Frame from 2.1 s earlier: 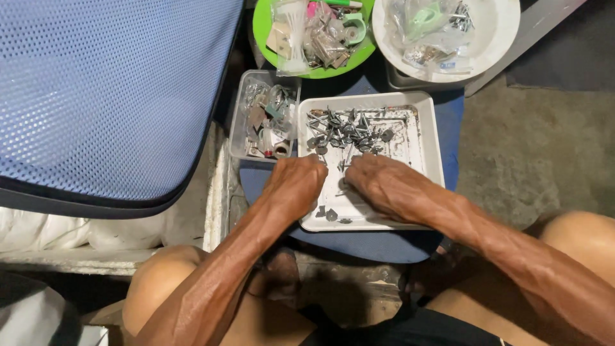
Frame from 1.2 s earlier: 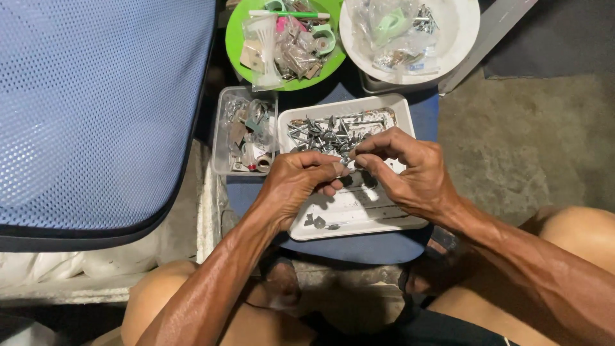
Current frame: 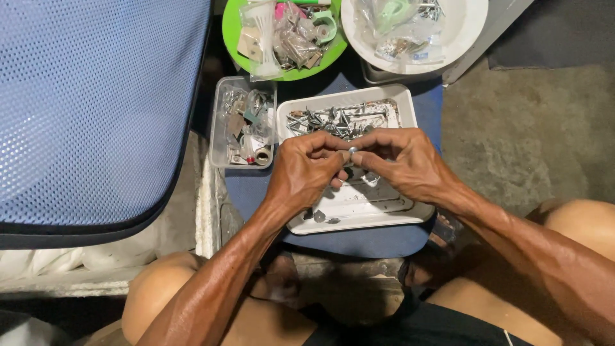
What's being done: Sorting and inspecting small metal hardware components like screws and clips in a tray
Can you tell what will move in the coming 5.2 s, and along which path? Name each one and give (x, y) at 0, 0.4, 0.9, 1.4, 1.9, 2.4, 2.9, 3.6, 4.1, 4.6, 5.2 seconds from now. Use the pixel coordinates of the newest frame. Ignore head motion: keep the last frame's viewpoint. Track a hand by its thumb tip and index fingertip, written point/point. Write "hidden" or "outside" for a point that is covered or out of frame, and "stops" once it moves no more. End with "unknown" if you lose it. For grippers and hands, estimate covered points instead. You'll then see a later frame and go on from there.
umbrella-head roofing nail: (352, 152) (366, 133) (370, 135) (374, 136) (367, 143) (362, 145) (357, 145) (369, 165) hidden hidden hidden
umbrella-head roofing nail: hidden hidden hidden hidden (340, 183) (340, 183) (340, 183) (340, 183) (337, 172) (358, 167) hidden
left hand: (341, 158)/(350, 149) (330, 164)/(332, 163) (336, 160)/(342, 159) (346, 151)/(348, 150) (338, 137)/(340, 128) (341, 139)/(345, 133) (347, 148)/(356, 141) (294, 170)/(301, 166) (300, 170)/(302, 171) (323, 156)/(322, 160) (321, 159)/(320, 158)
right hand: (359, 158)/(351, 150) (373, 141)/(365, 126) (373, 146)/(367, 133) (379, 140)/(373, 130) (374, 145)/(365, 138) (370, 149)/(363, 140) (364, 150)/(362, 131) (389, 180)/(393, 177) (346, 179)/(345, 173) (372, 174)/(376, 171) (361, 162)/(369, 150)

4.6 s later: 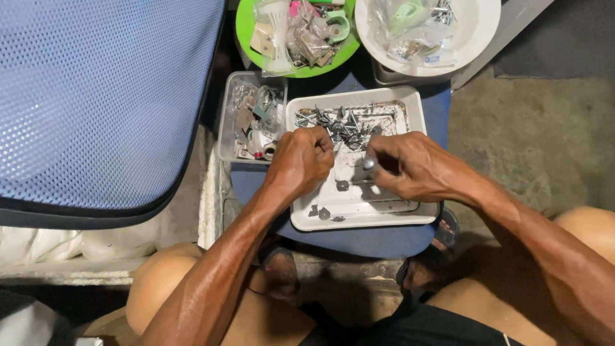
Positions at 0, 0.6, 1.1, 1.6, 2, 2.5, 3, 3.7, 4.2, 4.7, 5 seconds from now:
umbrella-head roofing nail: hidden hidden hidden (367, 147) (373, 146) (376, 135) (362, 148) (394, 140) hidden hidden hidden
umbrella-head roofing nail: hidden hidden hidden hidden hidden hidden hidden hidden (343, 150) (347, 153) (359, 145)
left hand: (330, 154)/(330, 158) (327, 157)/(326, 157) (303, 170)/(304, 172) (309, 160)/(305, 160) (321, 147)/(320, 151) (347, 155)/(351, 153) (349, 158)/(349, 156) (335, 134)/(342, 123) (353, 154)/(352, 155) (365, 162)/(368, 155) (359, 153)/(355, 140)
right hand: (379, 173)/(384, 171) (368, 162)/(376, 151) (392, 147)/(372, 137) (380, 152)/(366, 143) (379, 151)/(373, 141) (375, 138)/(383, 126) (359, 152)/(363, 146) (400, 146)/(405, 139) (397, 178)/(393, 176) (380, 156)/(385, 151) (379, 149)/(383, 148)

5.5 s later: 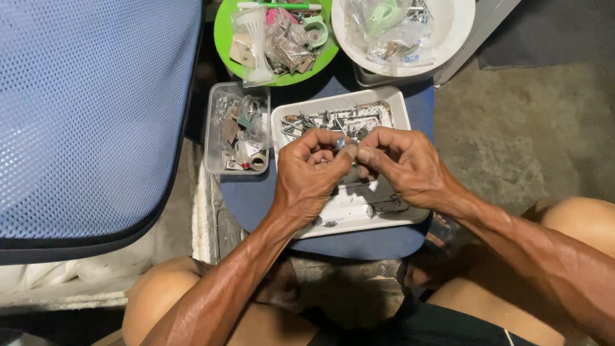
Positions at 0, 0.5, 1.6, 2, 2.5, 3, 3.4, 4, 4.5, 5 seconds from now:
umbrella-head roofing nail: (341, 144) (360, 154) (348, 194) stops
umbrella-head roofing nail: hidden hidden hidden (355, 176) (364, 148) (357, 169) (355, 155) (367, 208) stops
umbrella-head roofing nail: hidden hidden hidden hidden hidden hidden hidden hidden (375, 174) (371, 152)
left hand: (351, 151)/(347, 143) (349, 168)/(349, 162) (336, 154)/(332, 158) (343, 159)/(344, 161) (350, 163)/(355, 160) (350, 171)/(351, 174) (368, 161)/(362, 147) (348, 175)/(350, 156) (341, 153)/(346, 152) (359, 155)/(361, 160)
right hand: (358, 152)/(359, 163) (353, 157)/(356, 149) (381, 200)/(375, 196) (366, 180)/(363, 179) (379, 141)/(379, 129) (367, 165)/(363, 160) (370, 155)/(366, 146) (383, 209)/(364, 199) (397, 197)/(384, 185) (383, 151)/(387, 144)

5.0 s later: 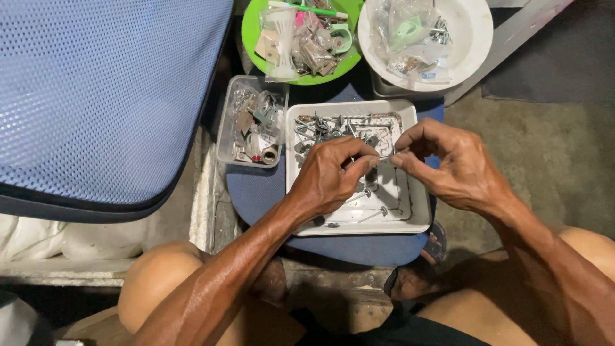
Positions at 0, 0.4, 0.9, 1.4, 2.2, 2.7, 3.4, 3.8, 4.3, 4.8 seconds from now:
umbrella-head roofing nail: (386, 157) (381, 172) (383, 159) (386, 171) (391, 189) stops
umbrella-head roofing nail: hidden hidden hidden hidden (374, 152) (380, 147) (378, 151) (376, 161) (388, 171) hidden
left hand: (374, 158)/(375, 163) (370, 168)/(375, 168) (370, 158)/(369, 155) (335, 154)/(339, 154) (350, 158)/(360, 135) (357, 157)/(360, 155) (375, 156)/(377, 143) (376, 165)/(367, 161) (335, 165)/(329, 160) (348, 174)/(342, 168)
right hand: (397, 157)/(401, 151) (381, 174)/(383, 167) (389, 166)/(392, 153) (402, 181)/(391, 173) (375, 159)/(374, 156) (385, 155)/(382, 143) (376, 153)/(381, 146) (378, 159)/(380, 159) (402, 179)/(398, 176) (368, 153)/(372, 143)

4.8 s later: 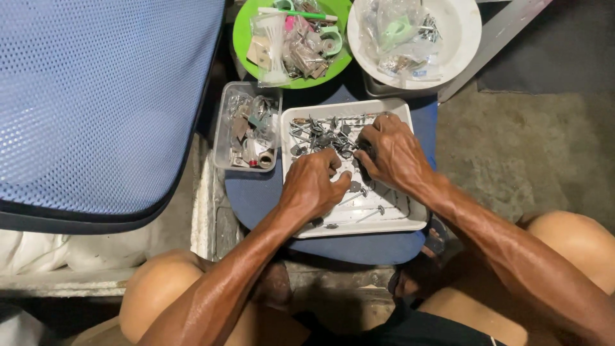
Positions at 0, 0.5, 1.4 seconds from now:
left hand: (344, 176)/(337, 171) (343, 158)/(347, 155) (361, 160)/(358, 156)

